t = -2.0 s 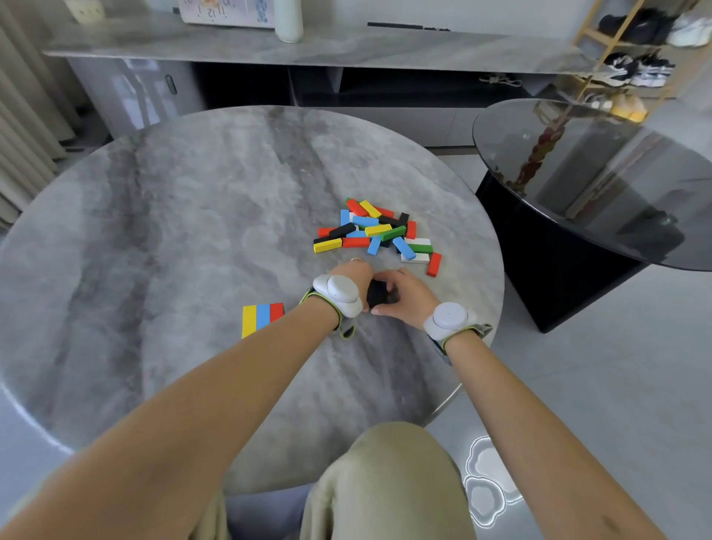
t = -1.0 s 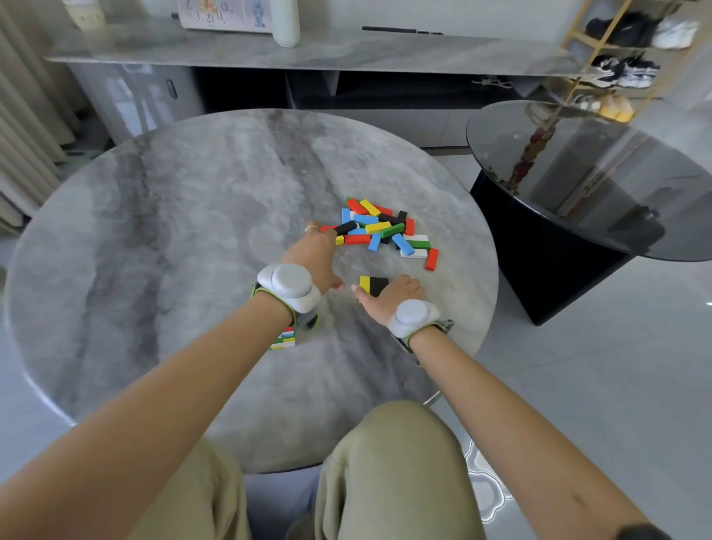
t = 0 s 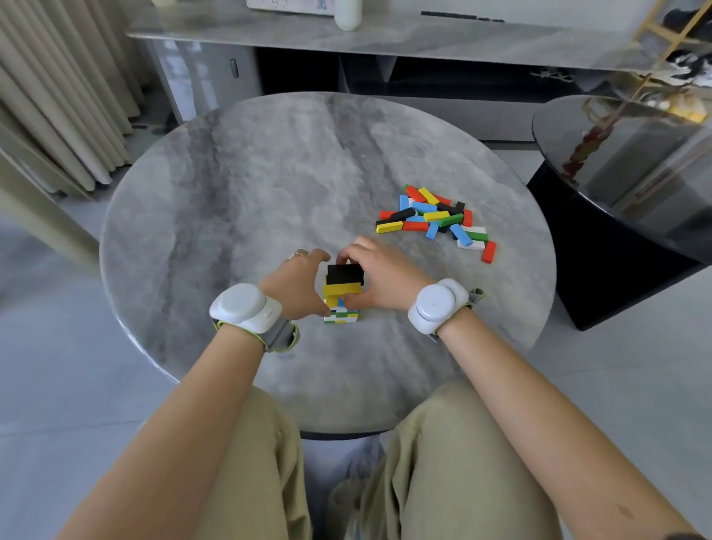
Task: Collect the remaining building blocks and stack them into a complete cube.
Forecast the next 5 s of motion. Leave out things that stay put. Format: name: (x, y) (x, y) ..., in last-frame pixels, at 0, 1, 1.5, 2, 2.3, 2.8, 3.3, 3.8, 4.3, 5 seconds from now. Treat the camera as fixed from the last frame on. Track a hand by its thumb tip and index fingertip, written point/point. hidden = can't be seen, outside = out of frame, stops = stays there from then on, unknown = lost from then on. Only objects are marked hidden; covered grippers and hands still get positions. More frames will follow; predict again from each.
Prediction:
left hand: (328, 311)/(327, 254) (325, 299)/(321, 252) (337, 260)/(342, 280) (339, 255)/(348, 276) (340, 258)/(350, 277) (352, 295)/(329, 246) (341, 312)/(342, 272) (341, 309)/(343, 274) (340, 310)/(335, 269) (335, 309)/(330, 281)
right hand: (339, 300)/(339, 265) (341, 291)/(344, 246) (368, 263)/(341, 285) (361, 244)/(355, 266) (362, 241)/(345, 270) (368, 264)/(369, 238) (345, 315)/(338, 262) (344, 308)/(341, 269) (347, 316)/(346, 271) (349, 312)/(349, 279)

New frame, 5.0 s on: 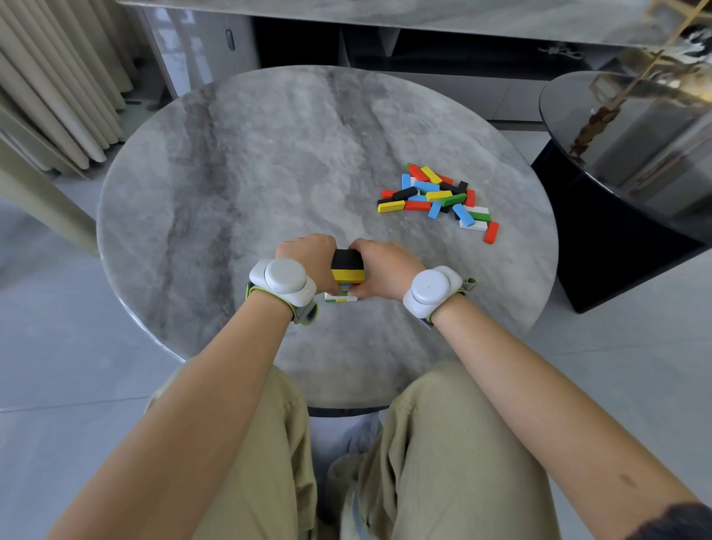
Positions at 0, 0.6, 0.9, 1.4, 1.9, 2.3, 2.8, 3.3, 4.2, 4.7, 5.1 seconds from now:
blue, white and red block row: (475, 225) (475, 225) (475, 225) (475, 225) (475, 225) (484, 220) (467, 250) (449, 273) (445, 283) (445, 265) (355, 240)
left hand: (336, 287)/(331, 260) (346, 288)/(333, 246) (344, 285)/(336, 252) (342, 283)/(336, 254) (368, 276)/(359, 213) (455, 234)/(458, 205) (453, 266)/(455, 236) (429, 282)/(434, 257) (438, 294)/(440, 271) (438, 273)/(441, 243) (356, 262)/(351, 214)
right hand: (350, 290)/(351, 257) (343, 294)/(348, 246) (346, 287)/(344, 248) (346, 284)/(343, 250) (370, 259)/(374, 212) (448, 238)/(467, 206) (442, 285)/(437, 251) (454, 283)/(464, 254) (447, 302)/(442, 266) (440, 284)/(440, 250) (355, 260)/(354, 225)

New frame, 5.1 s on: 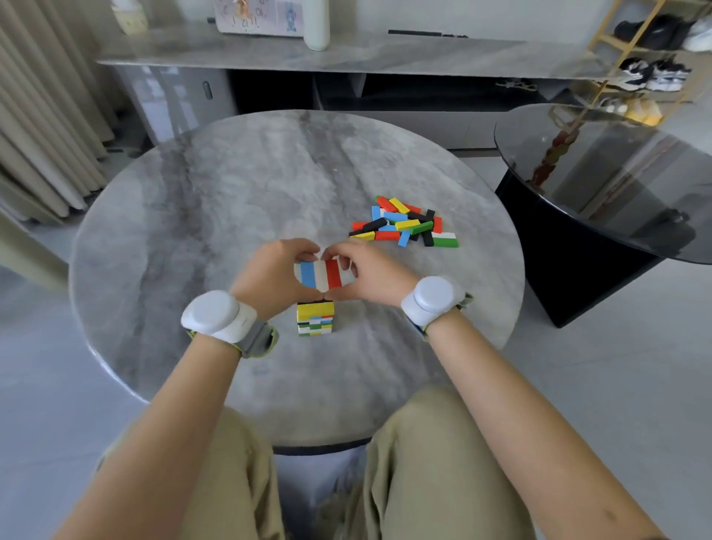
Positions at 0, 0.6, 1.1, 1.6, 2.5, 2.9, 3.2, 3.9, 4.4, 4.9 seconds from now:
blue, white and red block row: (320, 275) (315, 287) (315, 292) stops
left hand: (323, 296)/(317, 250) (320, 303)/(314, 256) (319, 308)/(316, 261) (303, 292)/(295, 243) (301, 280)/(325, 294) (320, 295)/(293, 269) (313, 329)/(310, 267) (308, 318)/(311, 282) (307, 317)/(307, 282) (315, 320)/(307, 284)
right hand: (323, 294)/(321, 259) (315, 308)/(316, 272) (317, 312)/(316, 274) (322, 315)/(328, 255) (327, 306)/(295, 302) (325, 302)/(331, 265) (322, 325)/(322, 261) (319, 319)/(317, 281) stops

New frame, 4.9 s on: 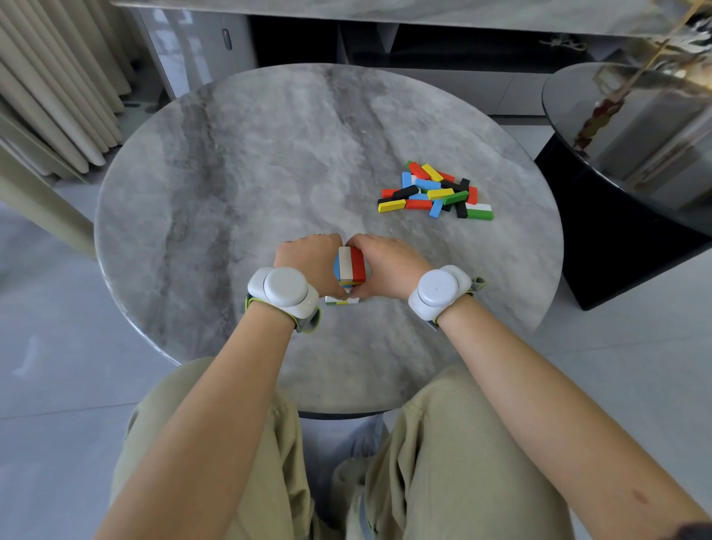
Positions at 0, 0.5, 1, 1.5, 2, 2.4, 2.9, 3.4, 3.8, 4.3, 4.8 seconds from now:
yellow, black and red block row: (397, 204) (397, 204) (397, 204) (389, 207) (422, 234) (431, 227) (431, 249) (430, 271) (430, 288) stops
left hand: (343, 289)/(336, 252) (343, 285)/(332, 252) (378, 257)/(362, 191) (395, 214)/(391, 190) (431, 236)/(431, 223) (427, 256)/(420, 218) (428, 246)/(431, 236) (427, 283)/(413, 260) (426, 301)/(416, 269) (440, 302)/(425, 278) (436, 309)/(422, 272)
right hand: (349, 291)/(348, 250) (346, 288)/(348, 251) (398, 234)/(413, 181) (398, 227)/(386, 195) (434, 275)/(410, 251) (455, 256)/(434, 231) (453, 236)/(431, 208) (467, 247)/(470, 245) (448, 282)/(439, 262) (441, 308)/(430, 274) (446, 310)/(435, 260)

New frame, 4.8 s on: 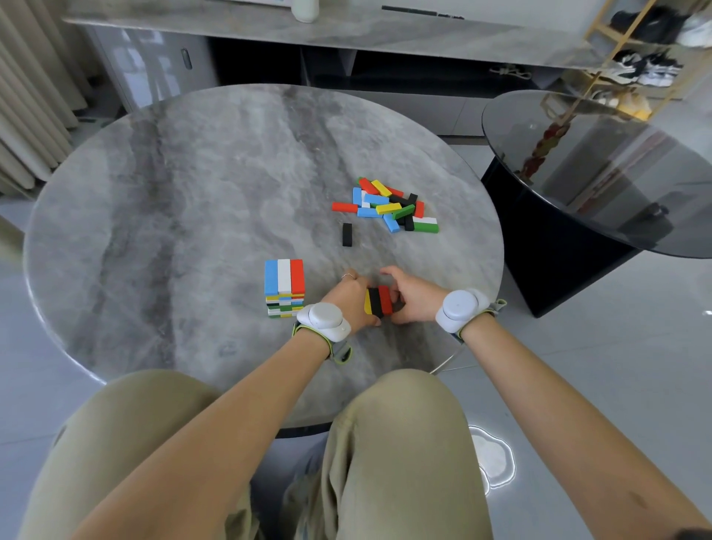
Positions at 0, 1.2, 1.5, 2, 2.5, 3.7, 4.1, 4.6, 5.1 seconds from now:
yellow, black and red block row: (376, 301) (356, 299) (359, 298) (303, 256) (284, 269) stops
left hand: (379, 319)/(367, 283) (290, 303)/(286, 245) (287, 297)/(293, 247) (279, 308)/(278, 236) (280, 306)/(279, 251) (266, 244)/(286, 263) (271, 244)/(292, 261) (286, 304)/(283, 234) (285, 292)/(283, 232)
right hand: (389, 319)/(380, 271) (346, 311)/(369, 287) (349, 311)/(367, 285) (293, 276)/(290, 240) (274, 293)/(273, 250) (298, 238)/(277, 254) (298, 238)/(269, 251) (287, 302)/(284, 230) (282, 298)/(279, 227)

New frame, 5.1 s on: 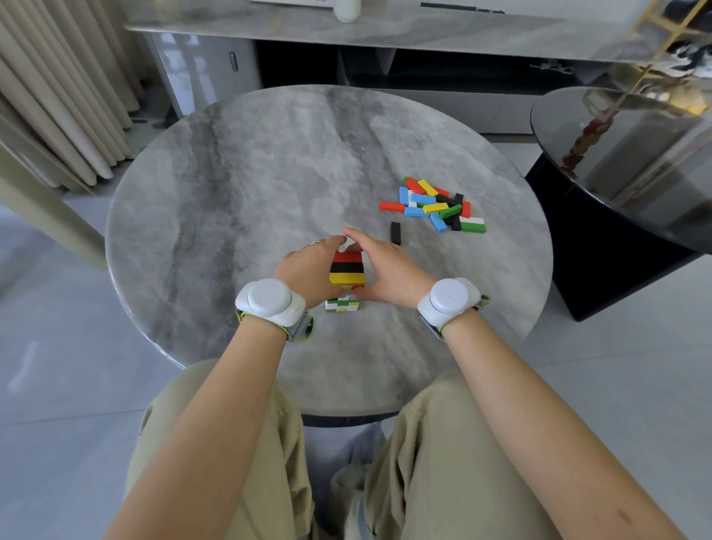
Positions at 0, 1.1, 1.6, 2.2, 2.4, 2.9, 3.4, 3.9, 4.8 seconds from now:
black, blue and black block row: hidden hidden hidden (432, 235) (427, 240) (431, 245) (435, 258) (444, 265) (346, 254)
green block: (451, 212) (451, 212) (451, 212) (439, 228) (434, 234) (424, 221) stops
left hand: (346, 287)/(344, 230) (361, 277)/(355, 214) (435, 248)/(443, 231) (430, 259)/(411, 229) (433, 267)/(419, 236) (445, 298)/(427, 259) (428, 268)/(414, 234) (429, 272)/(431, 249) (345, 273)/(344, 234)
right hand: (345, 292)/(342, 225) (365, 264)/(364, 211) (428, 243)/(436, 212) (454, 269)/(433, 234) (452, 270)/(430, 243) (447, 252)/(427, 231) (437, 275)/(433, 239) (443, 283)/(436, 251) (351, 275)/(346, 242)

